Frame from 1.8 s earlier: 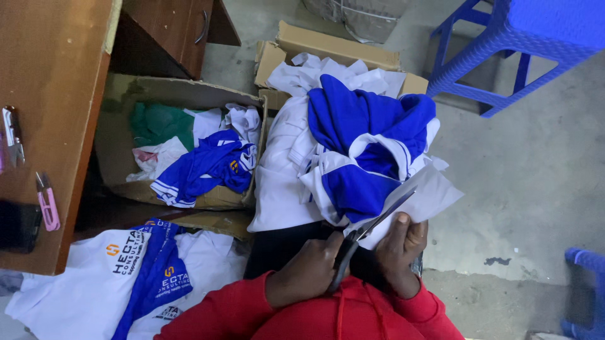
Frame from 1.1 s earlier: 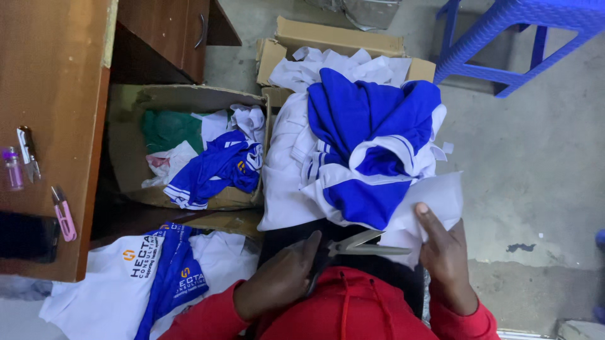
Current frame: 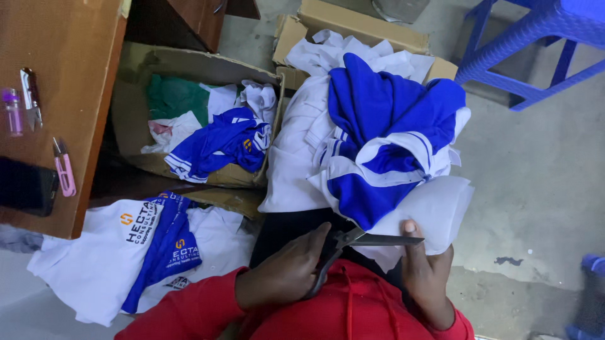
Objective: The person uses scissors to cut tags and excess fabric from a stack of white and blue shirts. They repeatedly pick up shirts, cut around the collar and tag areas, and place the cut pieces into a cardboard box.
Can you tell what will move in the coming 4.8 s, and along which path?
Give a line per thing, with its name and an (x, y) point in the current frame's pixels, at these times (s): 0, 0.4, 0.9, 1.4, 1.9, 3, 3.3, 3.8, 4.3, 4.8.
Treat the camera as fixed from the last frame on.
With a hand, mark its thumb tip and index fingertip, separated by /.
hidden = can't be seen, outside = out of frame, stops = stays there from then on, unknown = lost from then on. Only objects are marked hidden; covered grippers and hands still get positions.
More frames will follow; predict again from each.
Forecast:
black-handled scissors: (344, 239) (351, 240) (354, 236) (345, 235) (355, 241) (355, 216) (355, 169) (407, 168) (367, 236) (339, 241)
white backing fabric scrap: (430, 215) (425, 217) (419, 229) (413, 259) (449, 257) (426, 251) (415, 254) (421, 247) (437, 242) (429, 239)
left hand: (330, 274)/(331, 229) (331, 271)/(338, 247) (345, 272)/(343, 254) (313, 255)/(330, 227) (331, 268)/(343, 243) (335, 254)/(340, 236) (345, 220)/(346, 198) (392, 231)/(404, 197) (335, 271)/(346, 248) (311, 280)/(314, 261)
right hand: (410, 230)/(405, 241) (404, 238)/(403, 221) (394, 242)/(393, 244) (405, 242)/(414, 213) (441, 235)/(463, 262) (420, 229)/(412, 227) (432, 219)/(400, 231) (452, 197)/(395, 216) (439, 222)/(423, 219) (429, 227)/(414, 215)

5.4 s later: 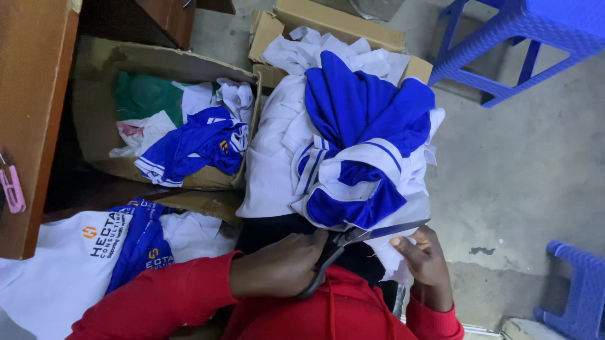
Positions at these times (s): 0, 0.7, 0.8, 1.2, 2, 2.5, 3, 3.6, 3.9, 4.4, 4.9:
black-handled scissors: (348, 238) (358, 230) (358, 229) (366, 222) (388, 131) (393, 134) (314, 214) (320, 230) (324, 229) (328, 224) (331, 218)
blue shirt with white collar: (364, 142) (364, 139) (364, 137) (363, 137) (368, 120) (370, 112) (367, 128) (364, 131) stops
white backing fabric scrap: (395, 244) (386, 238) (385, 237) (380, 236) (442, 224) (448, 206) (405, 212) (373, 209) (371, 213) (357, 224) (354, 228)
left hand: (325, 273)/(325, 256) (335, 267)/(336, 251) (336, 259)/(337, 253) (349, 258)/(354, 239) (368, 169)/(370, 143) (370, 171)/(372, 140) (310, 251)/(315, 225) (303, 278)/(303, 265) (313, 275)/(311, 257) (321, 268)/(322, 231) (327, 264)/(324, 245)
right hand: (395, 242)/(386, 228) (383, 248)/(379, 246) (379, 249)/(376, 244) (372, 253)/(378, 260) (445, 222)/(440, 211) (419, 210)/(410, 208) (389, 193)/(378, 184) (383, 185)/(383, 187) (382, 187)/(380, 188) (368, 218)/(361, 184) (341, 211)/(337, 198)

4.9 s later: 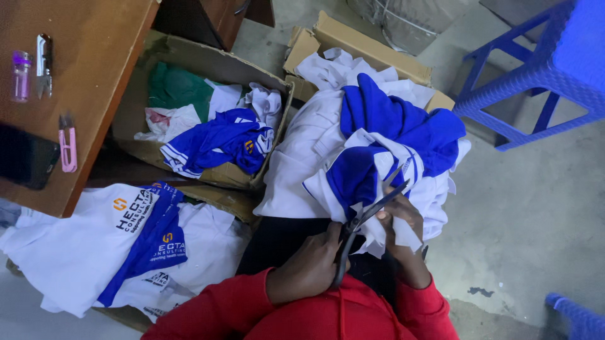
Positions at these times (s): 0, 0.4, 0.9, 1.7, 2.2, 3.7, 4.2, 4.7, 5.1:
black-handled scissors: (356, 224) (321, 192) (380, 189) (321, 143) (339, 146) (317, 141) (181, 98) (213, 124) (330, 159)
blue shirt with white collar: (392, 146) (392, 150) (390, 151) (397, 131) (408, 146) (387, 150) (295, 109) (232, 140) (237, 147)
white backing fabric scrap: (388, 231) (384, 237) (483, 117) (419, 79) (442, 66) hidden hidden hidden hidden
white shirt with orange logo: hidden hidden hidden hidden hidden hidden (411, 144) (411, 144) (395, 137)
left hand: (347, 267)/(346, 248) (336, 220)/(329, 196) (375, 225)/(375, 202) (336, 172)/(331, 161) (346, 190)/(342, 168) (342, 188)/(328, 148) (198, 114)/(186, 100) (225, 154)/(202, 137) (344, 203)/(336, 168)
right hand: (367, 218)/(365, 205) (383, 225)/(377, 227) (492, 100)/(481, 104) (422, 79)/(425, 81) (453, 193)/(431, 198) (367, 183)/(343, 203) (399, 199)/(394, 195) (344, 196)/(359, 162) (362, 205)/(356, 192)

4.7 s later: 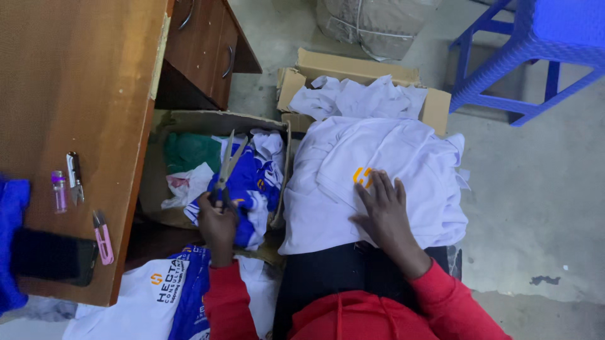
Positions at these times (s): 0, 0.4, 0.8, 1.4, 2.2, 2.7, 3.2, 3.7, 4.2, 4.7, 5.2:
black-handled scissors: (222, 182) (329, 195) (348, 215) (315, 188) (293, 186) (323, 185) (321, 198) (346, 207) (360, 188) (373, 190) (391, 190)
white shirt with orange logo: (378, 170) (371, 174) (379, 182) (382, 182) (390, 177) (386, 185) (381, 179) (385, 185) (385, 177) (386, 176) (379, 176)
white square of backing fabric: hidden hidden (384, 222) (380, 231) (370, 203) (371, 218) (368, 219) (366, 245) (378, 215) (388, 218) (405, 229)
left hand: (238, 206)/(215, 197) (353, 233)/(337, 201) (369, 250)/(355, 219) (353, 215)/(333, 197) (320, 201)/(325, 194) (349, 224)/(338, 202) (348, 231)/(334, 221) (384, 270)/(371, 237) (370, 217)/(355, 199) (383, 223)/(369, 201) (386, 219)/(376, 199)
right hand: (356, 221)/(362, 187) (372, 231)/(365, 218) (386, 227)/(386, 245) (382, 229)/(374, 223) (387, 220)/(400, 208) (374, 240)/(403, 205) (360, 230)/(374, 223) (361, 221)/(375, 224) (380, 218)/(384, 222) (391, 221)/(393, 226) (418, 227)/(417, 228)

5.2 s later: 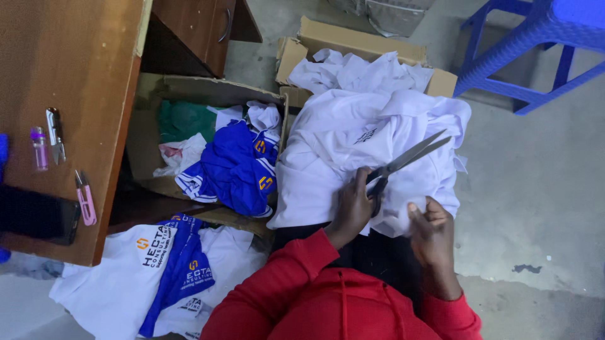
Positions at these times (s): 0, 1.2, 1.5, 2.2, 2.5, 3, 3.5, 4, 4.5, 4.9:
black-handled scissors: (388, 170) (358, 196) (413, 231) (367, 239) (345, 252) (358, 245) (374, 237) (348, 192) (368, 160) (322, 170)
white shirt with orange logo: (376, 151) (381, 155) (379, 153) (385, 158) (386, 158) (389, 160) (383, 161) (380, 162) (379, 155) (379, 151)
white square of backing fabric: (399, 210) (388, 232) (385, 259) (419, 240) (418, 245) (422, 244) (407, 253) (406, 240) (384, 210) (367, 211)
left hand: (381, 199)/(372, 178) (369, 224)/(360, 202) (385, 246)/(388, 213) (349, 277)/(359, 257) (325, 287)/(330, 274) (339, 279)/(347, 262) (350, 264)/(358, 244) (351, 235)/(349, 220) (362, 199)/(364, 164) (328, 213)/(330, 182)
right hand: (413, 207)/(412, 209) (383, 226)/(382, 236) (391, 241)/(383, 248) (434, 214)/(415, 205) (422, 225)/(413, 219) (422, 234)/(426, 242) (404, 245)/(404, 251) (419, 238)/(403, 231) (388, 219)/(377, 209) (374, 228)/(366, 216)

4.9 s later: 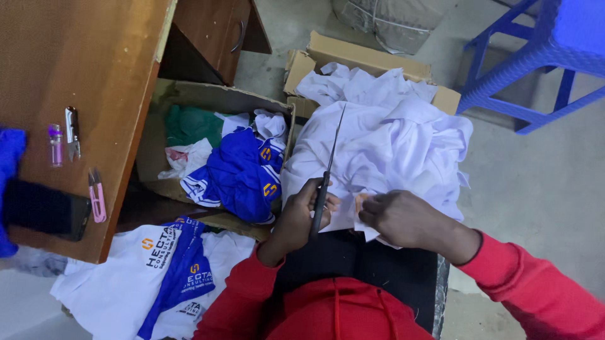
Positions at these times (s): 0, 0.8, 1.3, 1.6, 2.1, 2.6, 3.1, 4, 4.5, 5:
black-handled scissors: (327, 176) (327, 230) (328, 226) (340, 211) (328, 202) (393, 128) (128, 167) (357, 137) hidden hidden
white shirt with orange logo: (383, 161) (375, 158) (375, 159) (372, 159) (372, 160) (383, 166) (244, 162) (229, 181) stops
white square of backing fabric: (369, 219) (361, 206) (359, 207) (357, 209) (354, 223) (362, 244) (402, 242) (475, 86) (399, 96) (409, 113)
left hand: (331, 218)/(334, 188) (320, 274)/(321, 257) (320, 271)/(322, 247) (333, 254)/(326, 216) (329, 236)/(328, 218) (388, 160)/(376, 130) (193, 165)/(156, 159) (375, 164)/(369, 152) unknown
right hand: (375, 236)/(368, 224) (380, 166)/(362, 179) (372, 176)/(351, 180) (366, 199)/(356, 195) (351, 213)/(355, 226) (372, 230)/(373, 243) (411, 220)/(414, 219) (480, 70)/(473, 79) (383, 103)/(388, 96) (388, 129)/(386, 131)

